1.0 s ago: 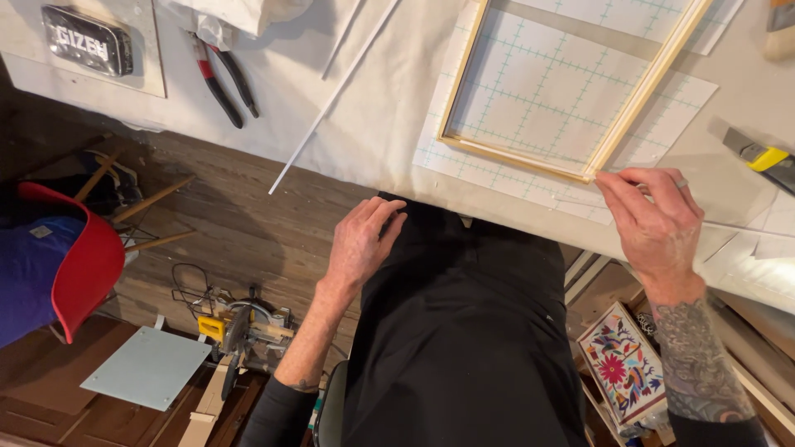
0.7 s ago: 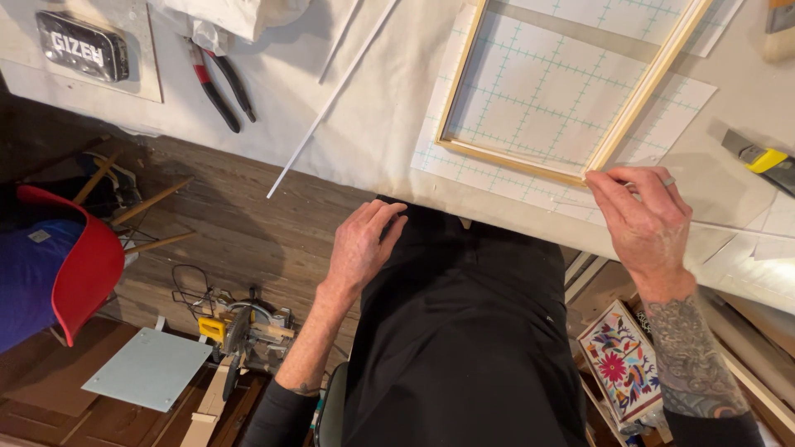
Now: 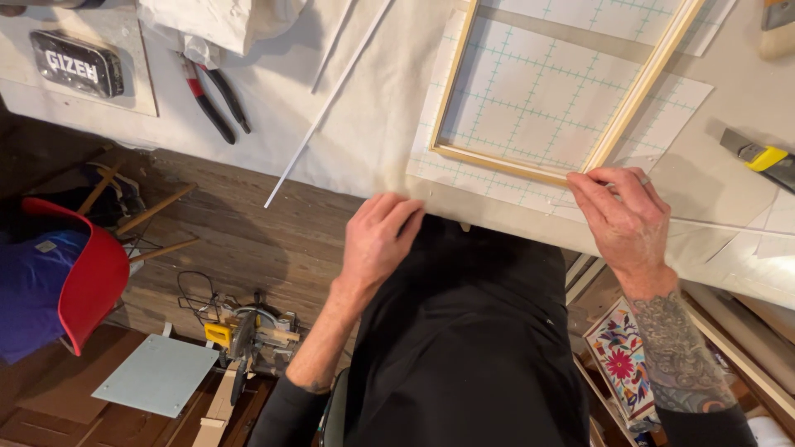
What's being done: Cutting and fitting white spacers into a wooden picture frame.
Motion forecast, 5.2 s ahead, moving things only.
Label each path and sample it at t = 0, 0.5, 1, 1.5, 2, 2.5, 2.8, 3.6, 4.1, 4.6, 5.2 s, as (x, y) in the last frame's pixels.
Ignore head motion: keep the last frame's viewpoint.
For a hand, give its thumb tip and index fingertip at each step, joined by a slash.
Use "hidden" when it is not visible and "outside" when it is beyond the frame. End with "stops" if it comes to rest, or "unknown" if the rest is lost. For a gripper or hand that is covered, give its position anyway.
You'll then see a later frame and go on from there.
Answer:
left hand: (421, 212)/(420, 201) (528, 181)/(539, 175) (525, 178)/(534, 177) (523, 176)/(531, 174) (462, 166)/(467, 151) (446, 166)/(462, 151) (446, 167)/(460, 153) (444, 162)/(447, 154) (451, 162)/(450, 151) (451, 166)/(452, 158) (443, 250)/(432, 250)
right hand: (572, 186)/(572, 175) (578, 191)/(580, 178) (573, 198)/(587, 184) (572, 198)/(582, 186) (574, 196)/(583, 185) (544, 191)/(547, 178) (542, 188)/(548, 180) (552, 190)/(558, 183) (486, 174)/(485, 159) (573, 200)/(578, 193) (652, 286)/(659, 277)

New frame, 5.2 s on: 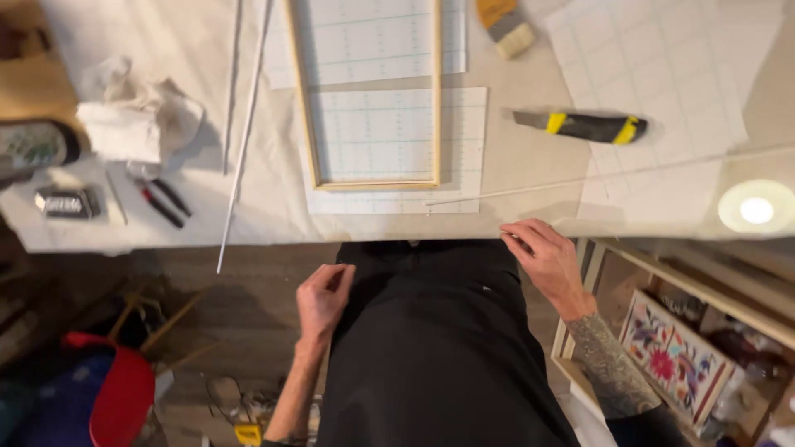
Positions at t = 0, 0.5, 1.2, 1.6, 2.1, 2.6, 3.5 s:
tiny white spacer offcut: hidden hidden (424, 213) (471, 161) (394, 237) (320, 310) hidden
left hand: (348, 266)/(341, 269) (354, 260)/(338, 246) (332, 238)/(327, 234) (335, 236)/(334, 239) (332, 265)/(330, 263) (322, 317)/(335, 307) outside/(245, 444)
right hand: (504, 236)/(504, 226) (438, 239)/(436, 213) (428, 223)/(430, 219) (474, 166)/(476, 160) (470, 167)/(473, 166) (319, 318)/(309, 312) (255, 249)/(255, 244)

